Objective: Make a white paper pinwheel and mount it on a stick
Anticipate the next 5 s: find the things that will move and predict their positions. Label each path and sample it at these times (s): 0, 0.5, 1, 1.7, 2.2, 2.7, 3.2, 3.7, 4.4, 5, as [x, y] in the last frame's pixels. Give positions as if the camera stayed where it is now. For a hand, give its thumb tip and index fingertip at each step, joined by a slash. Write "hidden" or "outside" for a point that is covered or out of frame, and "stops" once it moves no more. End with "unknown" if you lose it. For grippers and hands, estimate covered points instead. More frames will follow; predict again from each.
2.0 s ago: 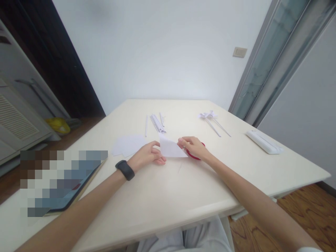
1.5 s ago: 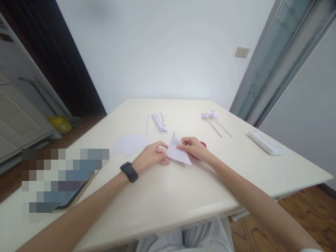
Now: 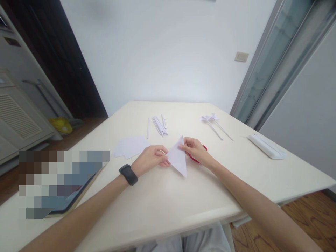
white paper folded into a triangle: [178, 157] [175, 158] [164, 153] [165, 146] [170, 150] [179, 138] [171, 142] [173, 139] [176, 138] [172, 144]
left hand: [170, 158]/[170, 158] [168, 153]/[168, 153] [167, 146]/[166, 147] [166, 148]/[166, 149] [171, 157]/[172, 154] [161, 146]/[161, 143] [168, 149]/[169, 150] [158, 140]/[157, 143] [150, 135]/[153, 134] [170, 151]/[172, 147]
right hand: [180, 146]/[186, 149] [180, 146]/[185, 149] [176, 157]/[184, 159] [179, 151]/[182, 157] [176, 158]/[176, 160] [184, 145]/[185, 147] [177, 152]/[176, 154] [178, 150]/[179, 152] [181, 148]/[182, 150] [177, 153]/[175, 155]

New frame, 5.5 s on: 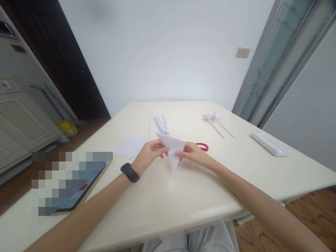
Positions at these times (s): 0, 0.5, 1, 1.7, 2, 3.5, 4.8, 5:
white paper folded into a triangle: [173, 149] [176, 170] [189, 152] [185, 160] [182, 152] [138, 129] [144, 134] [144, 134]
red-handled scissors: [199, 148] [199, 148] [199, 148] [199, 148] [199, 148] [184, 150] [175, 158] [176, 158]
left hand: [171, 148]/[172, 148] [175, 157]/[171, 166] [174, 157]/[174, 166] [177, 165]/[175, 169] [177, 164]/[175, 165] [160, 140]/[162, 148] [166, 145]/[165, 154] [166, 145]/[163, 156]
right hand: [176, 153]/[175, 155] [176, 154]/[180, 161] [191, 135]/[196, 143] [183, 144]/[190, 151] [188, 135]/[187, 146] [180, 149]/[176, 153] [173, 153]/[176, 163] [173, 153]/[176, 164]

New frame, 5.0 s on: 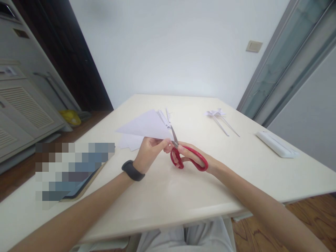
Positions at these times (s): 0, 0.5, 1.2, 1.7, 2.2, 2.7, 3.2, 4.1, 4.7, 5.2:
white paper folded into a triangle: [148, 126] [147, 126] [147, 127] [147, 127] [147, 128] [139, 126] [165, 140] [162, 139] [162, 141] [159, 138]
red-handled scissors: [183, 152] [184, 152] [184, 152] [184, 152] [184, 152] [184, 151] [190, 145] [187, 148] [188, 147] [192, 142]
left hand: [171, 139]/[167, 150] [172, 140]/[170, 148] [171, 139]/[171, 144] [171, 139]/[171, 146] [171, 140]/[174, 146] [163, 132]/[165, 141] [180, 157]/[178, 165] [173, 143]/[174, 141] [173, 144]/[175, 139] [171, 141]/[172, 142]
right hand: [178, 147]/[180, 159] [177, 149]/[176, 157] [176, 150]/[179, 158] [174, 152]/[179, 159] [175, 151]/[178, 158] [174, 150]/[179, 157] [180, 144]/[183, 149] [178, 151]/[182, 153] [180, 148]/[182, 151] [184, 139]/[186, 143]

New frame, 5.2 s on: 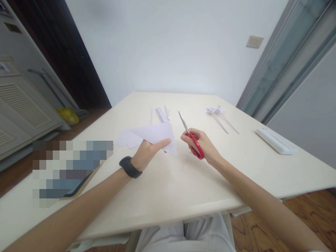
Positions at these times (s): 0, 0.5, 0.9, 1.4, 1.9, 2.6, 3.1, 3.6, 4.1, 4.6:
white paper folded into a triangle: [158, 135] [153, 130] [155, 132] [158, 133] [159, 133] [159, 134] [160, 134] [160, 134] [159, 130] [164, 129]
red-handled scissors: [191, 139] [185, 145] [182, 149] [182, 150] [183, 150] [183, 152] [183, 153] [183, 154] [186, 148] [192, 140]
left hand: [171, 138]/[171, 139] [166, 133]/[167, 141] [169, 135]/[169, 144] [171, 136]/[169, 147] [171, 136]/[172, 141] [171, 135]/[169, 148] [172, 136]/[167, 150] [172, 136]/[167, 149] [165, 130]/[166, 130] [162, 126]/[160, 122]
right hand: [184, 136]/[185, 140] [180, 141]/[178, 148] [174, 148]/[178, 155] [173, 147]/[178, 157] [176, 144]/[169, 156] [179, 141]/[168, 157] [179, 141]/[172, 158] [178, 143]/[168, 157] [176, 144]/[180, 153] [182, 144]/[189, 142]

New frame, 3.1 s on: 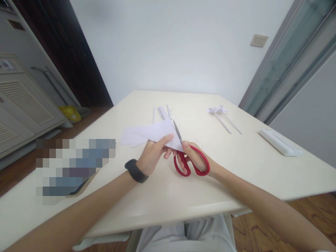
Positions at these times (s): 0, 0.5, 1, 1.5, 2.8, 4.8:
white paper folded into a triangle: [163, 133] [163, 133] [163, 129] [167, 128] [180, 143] [176, 162]
red-handled scissors: [187, 153] [186, 154] [189, 148] [195, 140] [195, 137] hidden
left hand: [175, 135]/[170, 150] [175, 135]/[170, 149] [169, 129]/[169, 129] [166, 125]/[163, 121] [176, 139]/[175, 138] [175, 155]/[171, 161]
right hand: [183, 141]/[175, 158] [181, 143]/[171, 157] [180, 143]/[183, 153] [185, 143]/[192, 142] [188, 142]/[188, 132] unknown

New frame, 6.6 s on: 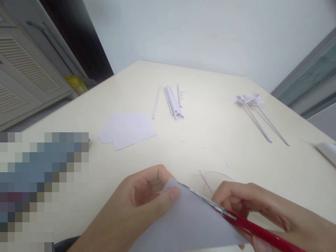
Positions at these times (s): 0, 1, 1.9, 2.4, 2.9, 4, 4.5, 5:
white paper folded into a triangle: [184, 221] [189, 230] [189, 228] [189, 229] [190, 233] [204, 251] [203, 251] [194, 232]
red-handled scissors: [237, 220] [234, 223] [233, 221] [232, 222] [232, 216] [223, 211] [217, 212] [233, 210]
left hand: [183, 194]/[170, 200] [190, 196]/[178, 209] [189, 192]/[178, 208] [189, 192]/[178, 208] [189, 192]/[177, 206] [203, 231]/[193, 241] [202, 232]/[200, 242] [192, 207]/[185, 215]
right hand: [233, 230]/[223, 227] [225, 228]/[218, 229] [231, 237]/[209, 220] [228, 234]/[207, 218] [228, 233]/[213, 217] [208, 237]/[201, 201] [209, 242]/[200, 201] outside/[215, 203]

